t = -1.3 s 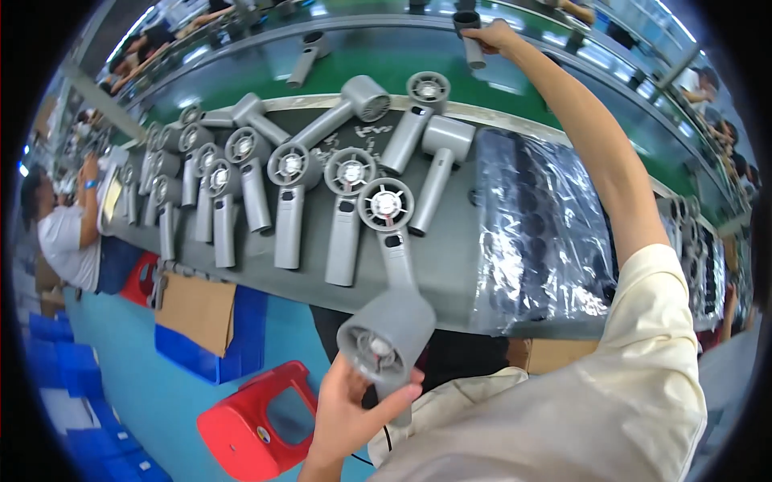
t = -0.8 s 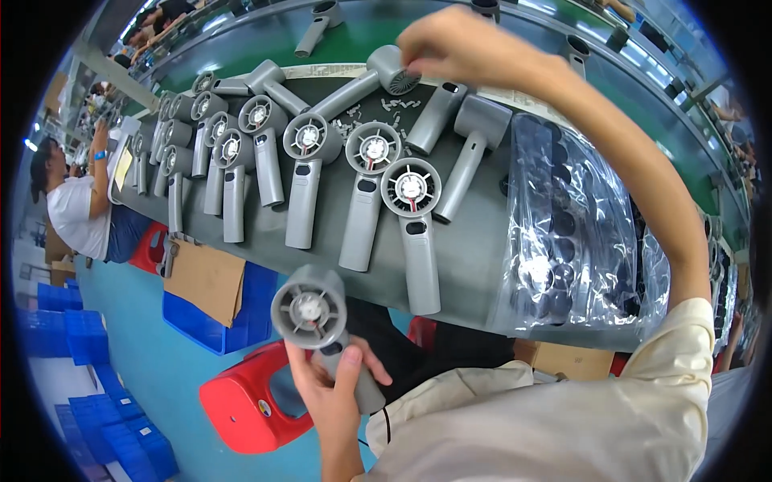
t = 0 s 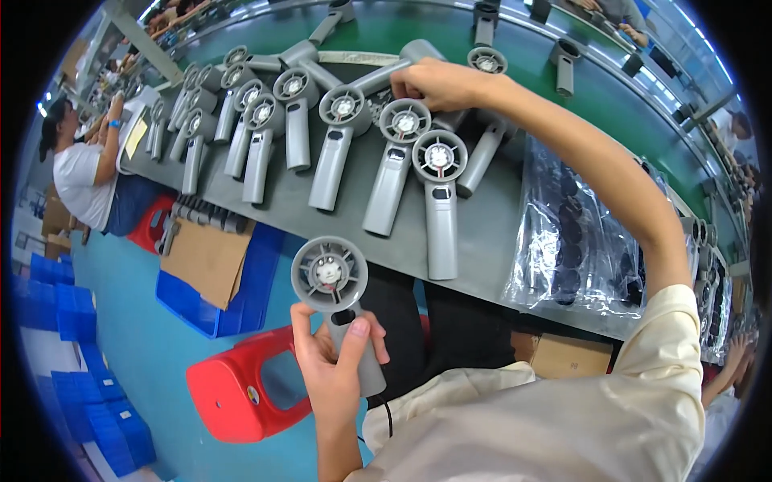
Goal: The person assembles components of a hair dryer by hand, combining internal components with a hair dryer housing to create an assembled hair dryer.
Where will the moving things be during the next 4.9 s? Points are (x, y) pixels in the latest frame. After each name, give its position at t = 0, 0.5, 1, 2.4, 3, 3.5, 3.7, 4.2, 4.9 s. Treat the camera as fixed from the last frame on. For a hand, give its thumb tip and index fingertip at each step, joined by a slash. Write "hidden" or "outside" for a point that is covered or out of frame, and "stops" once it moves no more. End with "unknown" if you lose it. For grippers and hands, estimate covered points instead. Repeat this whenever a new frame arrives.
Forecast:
gray hair dryer housing with exposed motor: (339, 301) (347, 296) (329, 303) (402, 309) (452, 323) (499, 281) (498, 263) (537, 238) (562, 228)
small gray plastic clip: hidden hidden hidden (413, 317) (477, 297) (524, 280) (517, 256) (536, 237) (563, 216)
left hand: (362, 318)/(335, 305) (364, 313)/(336, 299) (342, 317)/(320, 287) (424, 353)/(387, 323) (464, 368)/(435, 343) (513, 319)/(480, 292) (514, 300)/(482, 276) (539, 252)/(524, 232) (554, 217)/(561, 223)
right hand: (405, 108)/(406, 95) (420, 117)/(421, 108) (407, 87)/(403, 83) (445, 330)/(436, 323) (503, 372)/(533, 366) (536, 292)/(557, 280) (533, 273)/(544, 262) (605, 246)/(606, 231) (617, 188)/(625, 182)

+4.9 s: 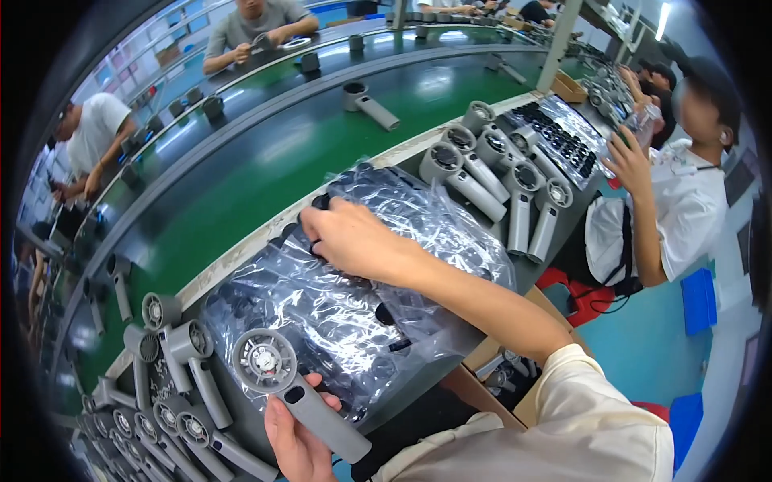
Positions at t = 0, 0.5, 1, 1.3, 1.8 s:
gray hair dryer housing with exposed motor: (285, 383) (306, 383) (306, 394) (309, 388) (310, 389)
small gray plastic clip: (276, 375) (312, 379) hidden hidden hidden
round black cap: (321, 205) (331, 340) (333, 370) (344, 365) (340, 373)
left hand: (263, 397)/(285, 372) (302, 415)/(276, 357) (330, 427)/(261, 380) (340, 423)/(259, 379) (347, 422)/(259, 384)
right hand: (322, 244)/(324, 227) (344, 370)/(309, 311) (361, 399)/(322, 346) (370, 396)/(330, 335) (367, 405)/(325, 349)

